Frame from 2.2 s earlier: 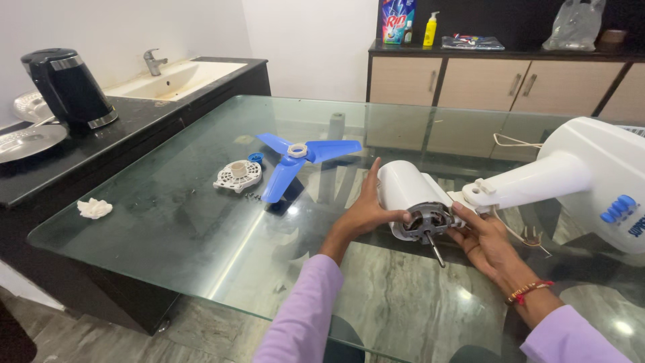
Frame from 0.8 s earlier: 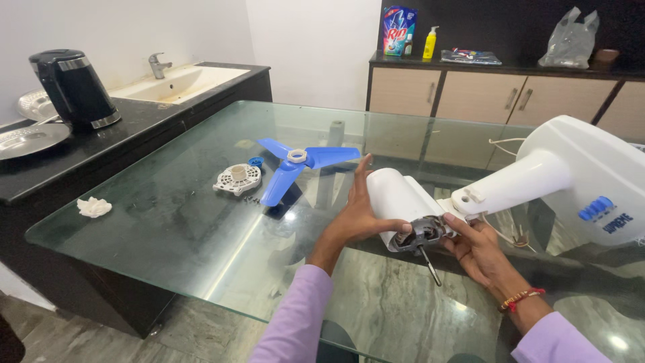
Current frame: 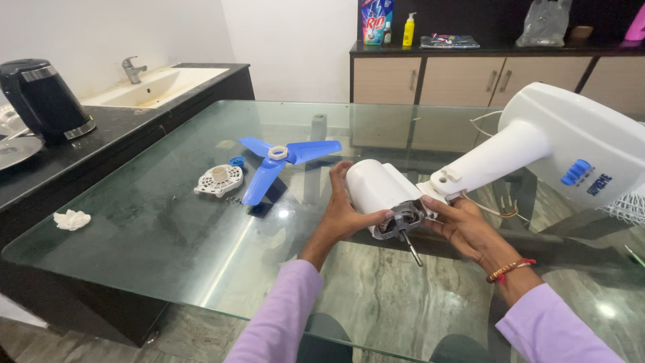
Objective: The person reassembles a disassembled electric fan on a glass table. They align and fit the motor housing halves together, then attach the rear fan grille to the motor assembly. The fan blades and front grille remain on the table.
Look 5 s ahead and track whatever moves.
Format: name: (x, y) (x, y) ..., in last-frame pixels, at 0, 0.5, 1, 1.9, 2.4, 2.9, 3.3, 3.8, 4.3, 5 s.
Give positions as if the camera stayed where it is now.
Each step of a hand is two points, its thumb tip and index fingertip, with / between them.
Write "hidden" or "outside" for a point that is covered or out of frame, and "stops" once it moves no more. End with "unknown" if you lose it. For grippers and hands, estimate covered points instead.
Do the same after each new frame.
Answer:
white table fan body with motor housing: (492, 159) (490, 163) (476, 165) (473, 163) (476, 163) (470, 171) (473, 169) (477, 167) (468, 165) (499, 174)
left hand: (389, 215)/(350, 162) (389, 217)/(349, 164) (385, 217)/(343, 168) (385, 227)/(351, 173) (376, 222)/(348, 169) (377, 220)/(345, 168) (376, 219)/(343, 162) (371, 210)/(346, 155) (404, 204)/(359, 161) (396, 195)/(371, 149)
right hand: (429, 201)/(424, 193) (430, 200)/(423, 195) (423, 204)/(425, 199) (430, 196)/(428, 198) (422, 200)/(421, 195) (421, 204)/(421, 201) (426, 203)/(421, 214) (474, 207)/(461, 197) (444, 216)/(423, 165) (435, 207)/(435, 174)

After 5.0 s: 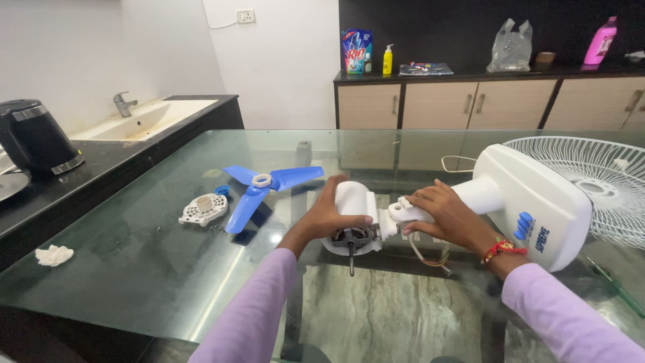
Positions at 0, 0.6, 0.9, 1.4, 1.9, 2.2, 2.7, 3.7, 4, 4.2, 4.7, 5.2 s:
white table fan body with motor housing: (462, 199) (466, 199) (463, 202) (466, 202) (459, 198) (453, 202) (457, 200) (454, 201) (454, 199) (453, 198) (453, 198) (450, 191)
left hand: (366, 222)/(344, 178) (347, 213)/(326, 187) (318, 209)/(308, 198) (335, 221)/(323, 204) (358, 239)/(341, 205) (355, 238)/(338, 205) (343, 218)/(334, 200) (351, 236)/(336, 208) (354, 242)/(337, 205) (357, 245)/(337, 206) (349, 238)/(336, 210) (353, 252)/(345, 213)
right hand: (408, 232)/(405, 199) (409, 224)/(411, 193) (406, 225)/(417, 218) (429, 205)/(424, 193) (436, 213)/(435, 200) (433, 225)/(427, 190) (431, 222)/(426, 195) (434, 222)/(429, 190) (434, 221)/(427, 189) (435, 220)/(429, 186) (436, 222)/(429, 195) (441, 219)/(433, 192)

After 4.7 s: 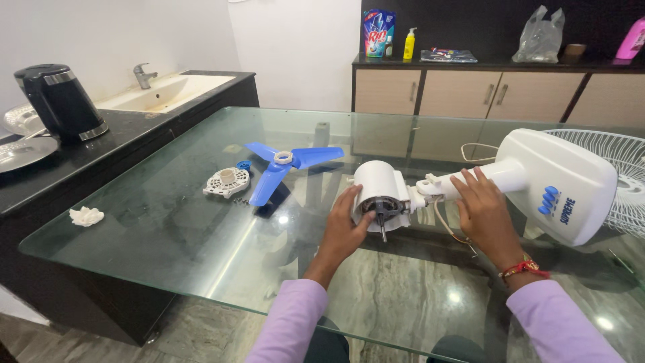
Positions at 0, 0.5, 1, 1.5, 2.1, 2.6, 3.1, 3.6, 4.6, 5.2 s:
white table fan body with motor housing: (479, 180) (476, 173) (478, 183) (465, 170) (448, 164) (451, 167) (462, 168) (462, 166) (476, 184) (479, 184)
left hand: (371, 213)/(360, 186) (374, 227)/(369, 189) (342, 174)/(350, 170) (325, 177)/(341, 174) (375, 218)/(341, 173) (376, 229)/(345, 173) (362, 217)/(350, 169) (364, 212)/(342, 171) (354, 200)/(354, 185) (363, 209)/(363, 196)
right hand: (458, 204)/(454, 177) (462, 202)/(457, 175) (406, 237)/(435, 187) (406, 246)/(422, 186) (414, 248)/(417, 188) (445, 217)/(454, 200) (439, 222)/(440, 219) (455, 191)/(443, 155) (469, 206)/(457, 171) (471, 202)/(460, 172)

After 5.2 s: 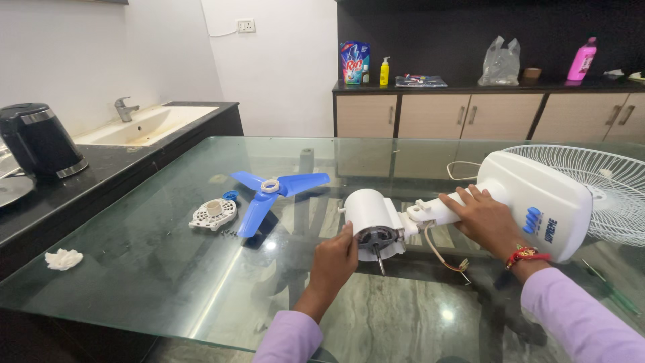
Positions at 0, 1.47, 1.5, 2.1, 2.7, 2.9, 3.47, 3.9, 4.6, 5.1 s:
white table fan body with motor housing: (462, 206) (479, 203) (479, 203) (465, 208) (468, 208) (468, 209) (467, 210) (467, 206) (465, 203) (467, 209)
round white perforated motor cover: (215, 214) (215, 214) (215, 214) (215, 214) (215, 214) (215, 214) (216, 217) (216, 216) (198, 215) (292, 187)
left hand: (354, 237)/(352, 223) (389, 192)/(438, 195) (386, 194)/(438, 199) (306, 204)/(304, 196) (300, 231)/(297, 219) (302, 234)/(300, 219) (223, 226)/(204, 210) (222, 223)/(182, 209) (205, 226)/(162, 216) (293, 213)/(252, 198)
right hand: (455, 223)/(442, 194) (420, 216)/(425, 176) (423, 217)/(429, 178) (422, 231)/(436, 200) (420, 240)/(427, 211) (420, 239)/(426, 212) (420, 238)/(425, 213) (423, 242)/(424, 220) (418, 239)/(418, 224) (421, 235)/(425, 217)

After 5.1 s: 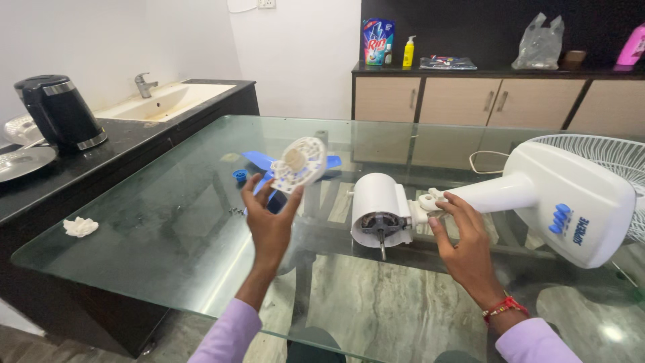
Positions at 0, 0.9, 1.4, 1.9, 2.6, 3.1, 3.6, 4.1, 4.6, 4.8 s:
white table fan body with motor housing: (484, 196) (485, 192) (485, 192) (485, 192) (500, 187) (503, 183) (506, 185) (490, 190) stops
round white perforated motor cover: (299, 164) (438, 202) (422, 227) (407, 232) (452, 206) (462, 198) (455, 205) (434, 249) stops
left hand: (299, 191)/(259, 174) (345, 200)/(325, 177) (379, 227)/(368, 198) (392, 239)/(393, 222) (366, 218)/(363, 191) (356, 204)/(359, 186) (362, 202)/(363, 183) (374, 179)/(364, 194) (381, 204)/(369, 203) (378, 205)/(370, 195)
right hand: (432, 221)/(437, 202) (460, 205)/(458, 194) (442, 215)/(435, 192) (420, 234)/(415, 209) (471, 202)/(481, 188) (485, 194)/(494, 181) (479, 195)/(482, 181) (433, 211)/(440, 184) (435, 211)/(437, 193) (434, 212)/(437, 193)

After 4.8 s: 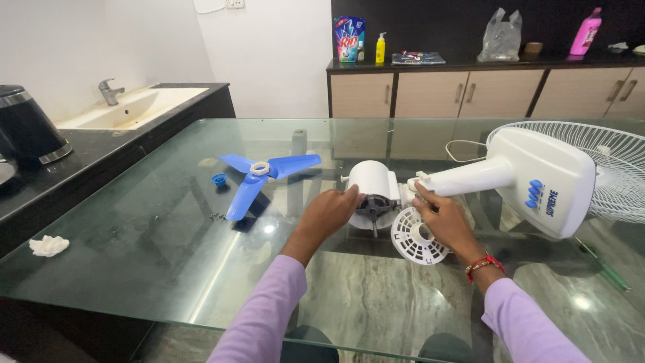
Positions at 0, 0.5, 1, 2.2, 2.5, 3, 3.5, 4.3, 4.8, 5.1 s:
round white perforated motor cover: (420, 236) (418, 236) (423, 260) (426, 263) (429, 264) (433, 260) (402, 236) (414, 257) (403, 267) (402, 274)
left hand: (361, 200)/(352, 191) (348, 206)/(347, 179) (356, 192)/(354, 186) (377, 241)/(356, 172) (378, 224)/(359, 173) (380, 224)/(358, 172) stops
right hand: (415, 203)/(416, 184) (414, 199)/(415, 182) (404, 210)/(413, 184) (389, 222)/(398, 179) (400, 223)/(402, 179) (422, 205)/(421, 182) (428, 195)/(428, 204) (431, 245)/(425, 230) (416, 252)/(414, 237) (417, 259)/(415, 248)

